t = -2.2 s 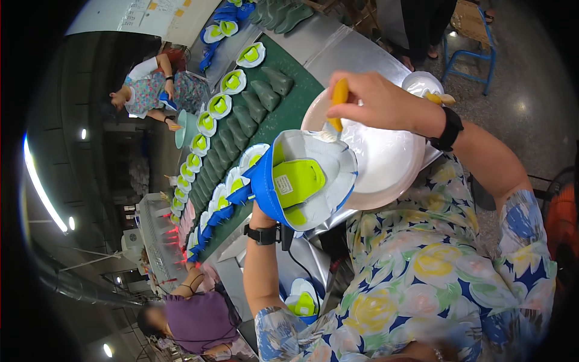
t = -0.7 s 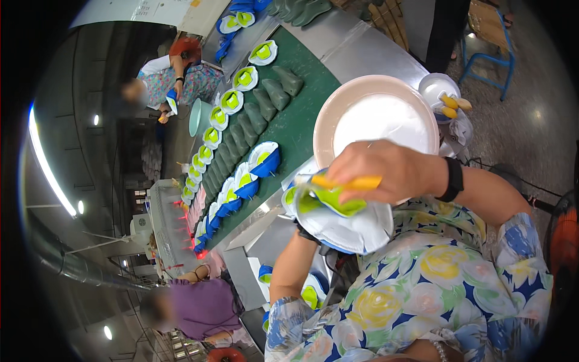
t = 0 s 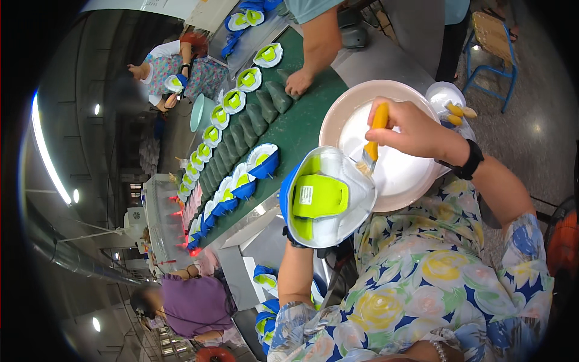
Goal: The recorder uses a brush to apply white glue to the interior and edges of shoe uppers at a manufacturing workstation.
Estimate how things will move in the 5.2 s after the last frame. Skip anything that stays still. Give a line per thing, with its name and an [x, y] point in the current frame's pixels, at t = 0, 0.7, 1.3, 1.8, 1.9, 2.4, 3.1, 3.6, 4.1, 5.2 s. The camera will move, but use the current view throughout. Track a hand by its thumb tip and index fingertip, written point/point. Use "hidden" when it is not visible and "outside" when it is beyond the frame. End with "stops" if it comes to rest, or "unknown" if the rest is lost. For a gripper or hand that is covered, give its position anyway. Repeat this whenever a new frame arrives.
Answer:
yellow-handled glue brush: [375, 138] [363, 121] [381, 154] [386, 116] [395, 106] [429, 116] [391, 142] [415, 111] [392, 70] [430, 117]
blue shoe upper with lime tongue: [327, 196] [323, 188] [329, 180] [326, 156] [302, 149] [284, 132] stops
blue shoe upper with lime tongue: [287, 201] [287, 201] [287, 201] [287, 201] [287, 201] [287, 201] [329, 198] [330, 189] [357, 138] [427, 141]
left hand: [309, 178]/[320, 164] [314, 171]/[321, 158] [315, 173]/[317, 160] [300, 167]/[299, 156] [289, 163]/[287, 152] [287, 149]/[284, 146] [349, 230]/[345, 217] [325, 192]/[316, 185] [311, 158]/[298, 140] [350, 139]/[374, 129]
right hand: [369, 136]/[374, 125] [359, 124]/[367, 111] [358, 154]/[367, 155] [365, 117]/[378, 112] [376, 100]/[389, 99] [426, 114]/[426, 103] [390, 148]/[390, 137] [415, 118]/[413, 107] [386, 79]/[388, 67] [426, 141]/[428, 114]

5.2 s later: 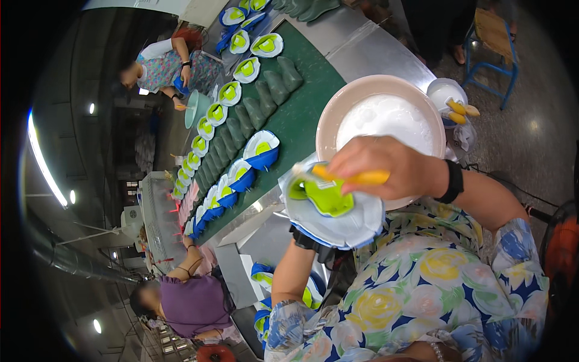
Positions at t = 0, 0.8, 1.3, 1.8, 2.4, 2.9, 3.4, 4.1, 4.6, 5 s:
yellow-handled glue brush: [348, 176] [367, 122] [351, 167] [390, 126] [364, 123] [414, 125] [425, 125] [386, 133] [394, 142] [399, 90]
blue shoe upper with lime tongue: [333, 206] [354, 197] [346, 195] [338, 193] [348, 162] [286, 125] [281, 130] stops
blue shoe upper with lime tongue: [262, 276] [262, 276] [262, 276] [262, 276] [262, 276] [262, 276] [274, 277] [316, 206] [331, 201] [307, 179]
left hand: [302, 173]/[326, 161] [317, 175]/[336, 161] unknown
right hand: [346, 195]/[341, 178] [362, 127]/[366, 117] [361, 176]/[357, 167] [389, 132]/[390, 121] [367, 132]/[368, 120] [416, 123]/[414, 114] [428, 119]/[426, 115] [383, 135]/[386, 126] [397, 154]/[395, 143] [398, 90]/[400, 82]

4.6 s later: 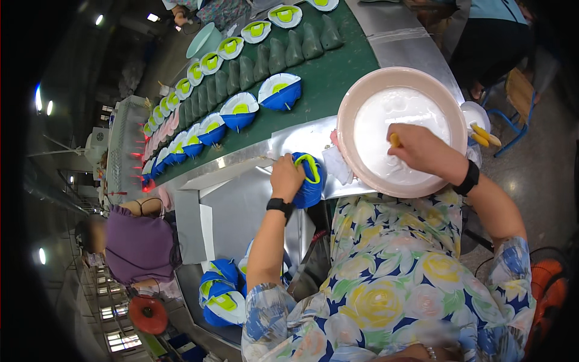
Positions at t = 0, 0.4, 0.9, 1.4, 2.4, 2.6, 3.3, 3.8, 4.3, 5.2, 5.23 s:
yellow-handled glue brush: [394, 142] [426, 94] [424, 97] [408, 119] [423, 113] [433, 117] [429, 111] [460, 136] [454, 141] [449, 149] [452, 147]
blue shoe upper with lime tongue: [306, 179] [316, 140] [392, 133] [374, 105] [416, 166] [446, 149] [392, 97] [306, 84] stops
blue shoe upper with lime tongue: hidden hidden hidden hidden hidden hidden hidden hidden [232, 274] [277, 201] [279, 200]
left hand: [301, 163]/[290, 156] [274, 143]/[271, 121] [317, 130]/[319, 109] [329, 110]/[335, 96] [341, 140]/[357, 135] [334, 138]/[354, 127] [305, 114]/[319, 104] [302, 114]/[288, 106] [244, 272]/[216, 274] [297, 209]/[301, 207] [300, 213]/[303, 209]
right hand: [393, 155]/[395, 144] [426, 93]/[429, 87] [419, 104]/[427, 93] [405, 113]/[410, 111] [421, 118]/[423, 104] [432, 125]/[433, 111] [426, 114]/[435, 106] [466, 134]/[466, 127] [460, 135]/[459, 130] [453, 144]/[452, 137] [454, 143]/[454, 136]

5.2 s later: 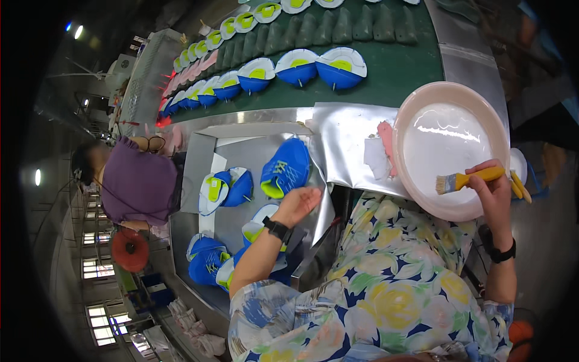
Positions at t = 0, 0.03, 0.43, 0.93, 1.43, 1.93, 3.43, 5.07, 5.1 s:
yellow-handled glue brush: [469, 179] [472, 178] [436, 145] [475, 131] [482, 131] [474, 147] [480, 160] [492, 176] [493, 178]
blue shoe upper with lime tongue: [285, 168] [287, 168] [292, 171] [350, 144] [399, 114] [392, 112] [394, 155] [370, 83] [369, 78]
left hand: [302, 183]/[306, 181] [304, 187]/[308, 184] [276, 186]/[291, 175] [305, 106]/[322, 98] [379, 99]/[392, 98] [368, 88]/[386, 88] [346, 112]/[369, 105] [355, 84]/[355, 75] [354, 79]/[353, 70]
right hand: [474, 177]/[475, 169] [476, 175]/[478, 168] [436, 149]/[440, 145] [473, 136]/[479, 128] [480, 125]/[483, 127] [472, 146]/[477, 140] [471, 172]/[480, 160] [491, 173]/[495, 169] [495, 176]/[498, 172]

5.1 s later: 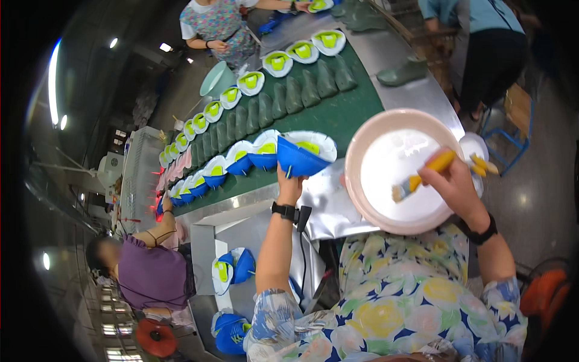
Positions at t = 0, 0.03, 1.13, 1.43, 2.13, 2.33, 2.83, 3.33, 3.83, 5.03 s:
yellow-handled glue brush: [422, 176] [425, 178] [433, 178] [421, 179] [408, 154] [392, 132] [409, 142] [422, 142] [411, 158] [424, 155]
blue shoe upper with lime tongue: [306, 154] [304, 150] [294, 133] stops
blue shoe upper with lime tongue: [222, 272] [222, 272] [244, 225] [288, 238] [306, 207] [338, 191] [348, 156] [354, 174] [407, 193] [387, 199]
left hand: [297, 159]/[295, 151] [295, 156]/[292, 148] [235, 242]/[240, 234] [274, 257]/[259, 248] [276, 198]/[277, 187] [298, 179]/[298, 168] [328, 167]/[326, 153] [319, 167]/[320, 150] [377, 194]/[388, 177] [344, 186]/[359, 171]
right hand: [419, 175]/[424, 169] [425, 175]/[429, 169] [435, 171]/[437, 165] [421, 173]/[423, 166] [407, 157]/[410, 151] [392, 133]/[393, 126] [408, 133]/[411, 135] [424, 145]/[425, 134] [406, 175]/[412, 156] [421, 157]/[424, 149]

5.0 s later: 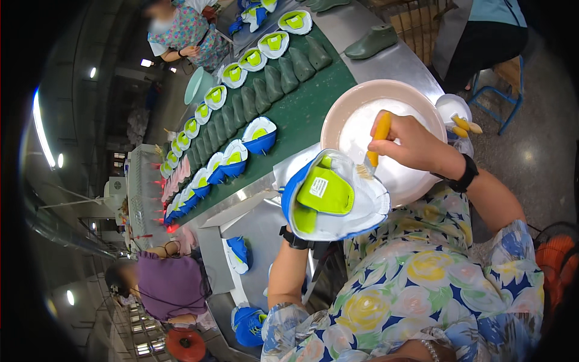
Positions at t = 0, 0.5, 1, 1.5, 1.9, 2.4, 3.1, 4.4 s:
yellow-handled glue brush: [376, 143] [373, 150] [389, 131] [405, 131] [404, 148] [366, 165] [376, 157] [386, 117]
blue shoe upper with lime tongue: [335, 195] [327, 191] [291, 141] [269, 119] stops
blue shoe upper with lime tongue: [237, 254] [237, 254] [237, 254] [237, 254] [242, 255] [285, 234] [274, 197] [308, 145]
left hand: [300, 184]/[316, 166] [296, 177]/[309, 158] [276, 144]/[277, 134] [263, 151]/[257, 144] [252, 267]/[248, 266] [268, 228]/[264, 216] [251, 194]/[254, 178] [276, 146]/[278, 135]
right hand: [371, 146]/[376, 136] [372, 165]/[368, 156] [388, 131]/[392, 124] [406, 123]/[406, 119] [405, 145]/[406, 140] [363, 170]/[366, 158] [381, 170]/[380, 161] [382, 119]/[388, 105]

